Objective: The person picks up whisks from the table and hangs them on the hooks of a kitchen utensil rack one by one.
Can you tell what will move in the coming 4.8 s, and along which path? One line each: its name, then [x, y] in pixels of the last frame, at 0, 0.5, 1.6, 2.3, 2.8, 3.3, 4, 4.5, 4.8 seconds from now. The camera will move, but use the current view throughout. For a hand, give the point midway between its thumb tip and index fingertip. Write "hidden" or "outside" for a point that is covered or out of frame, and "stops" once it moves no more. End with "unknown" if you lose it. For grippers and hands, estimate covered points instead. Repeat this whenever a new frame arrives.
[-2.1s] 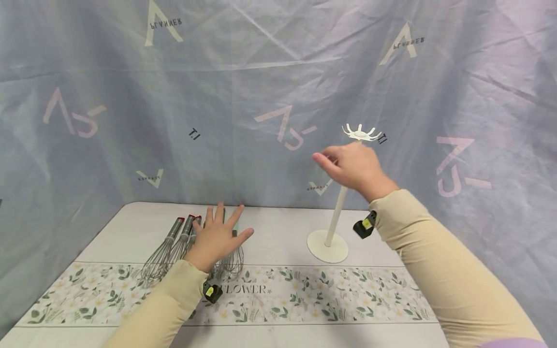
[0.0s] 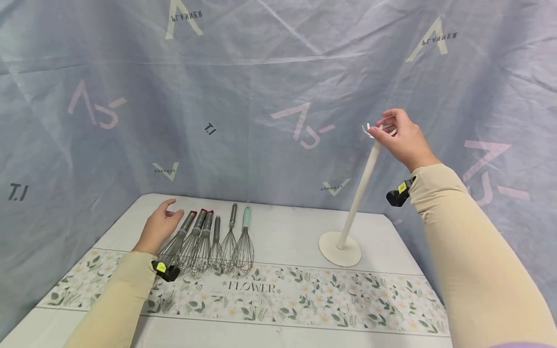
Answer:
steel whisk with red cap: [178, 239] [178, 239] [178, 239] [173, 232] [172, 218] [177, 205] [188, 192] [201, 182] [212, 176]
left hand: [177, 204] [170, 213] [182, 231] [176, 225] [173, 210] [179, 193] [191, 177] [204, 167] [214, 161]

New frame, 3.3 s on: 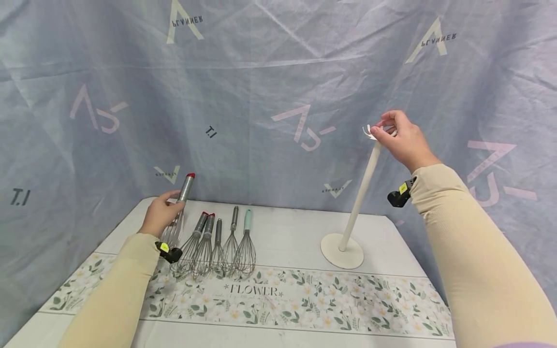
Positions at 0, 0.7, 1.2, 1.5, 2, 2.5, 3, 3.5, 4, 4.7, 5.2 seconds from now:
steel whisk with red cap: [178, 208] [189, 195] [202, 185] [213, 178] [237, 171] [267, 162] [290, 159] [307, 151] [317, 145] [326, 155] [341, 171]
left hand: [180, 196] [192, 180] [205, 170] [215, 163] [241, 156] [271, 148] [294, 146] [316, 140] [331, 139] [337, 149] [344, 163]

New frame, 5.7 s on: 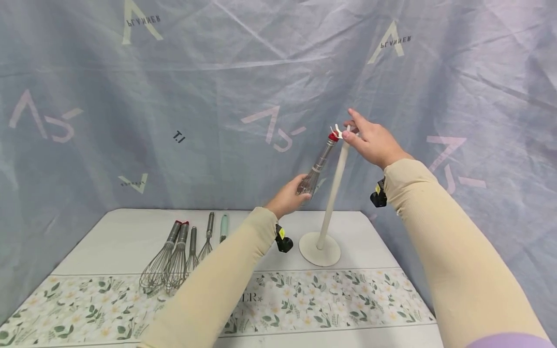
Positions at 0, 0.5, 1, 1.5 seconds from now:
left hand: [311, 183] [316, 190] [319, 192] [321, 196]

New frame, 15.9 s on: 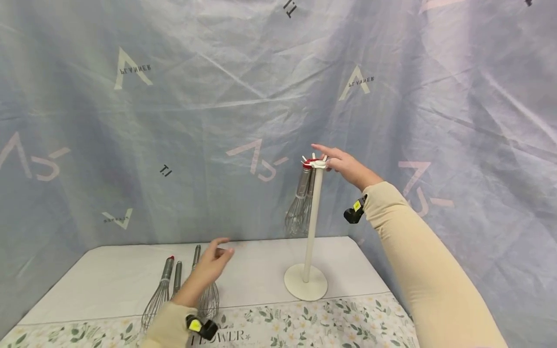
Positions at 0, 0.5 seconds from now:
left hand: [230, 244] [142, 243]

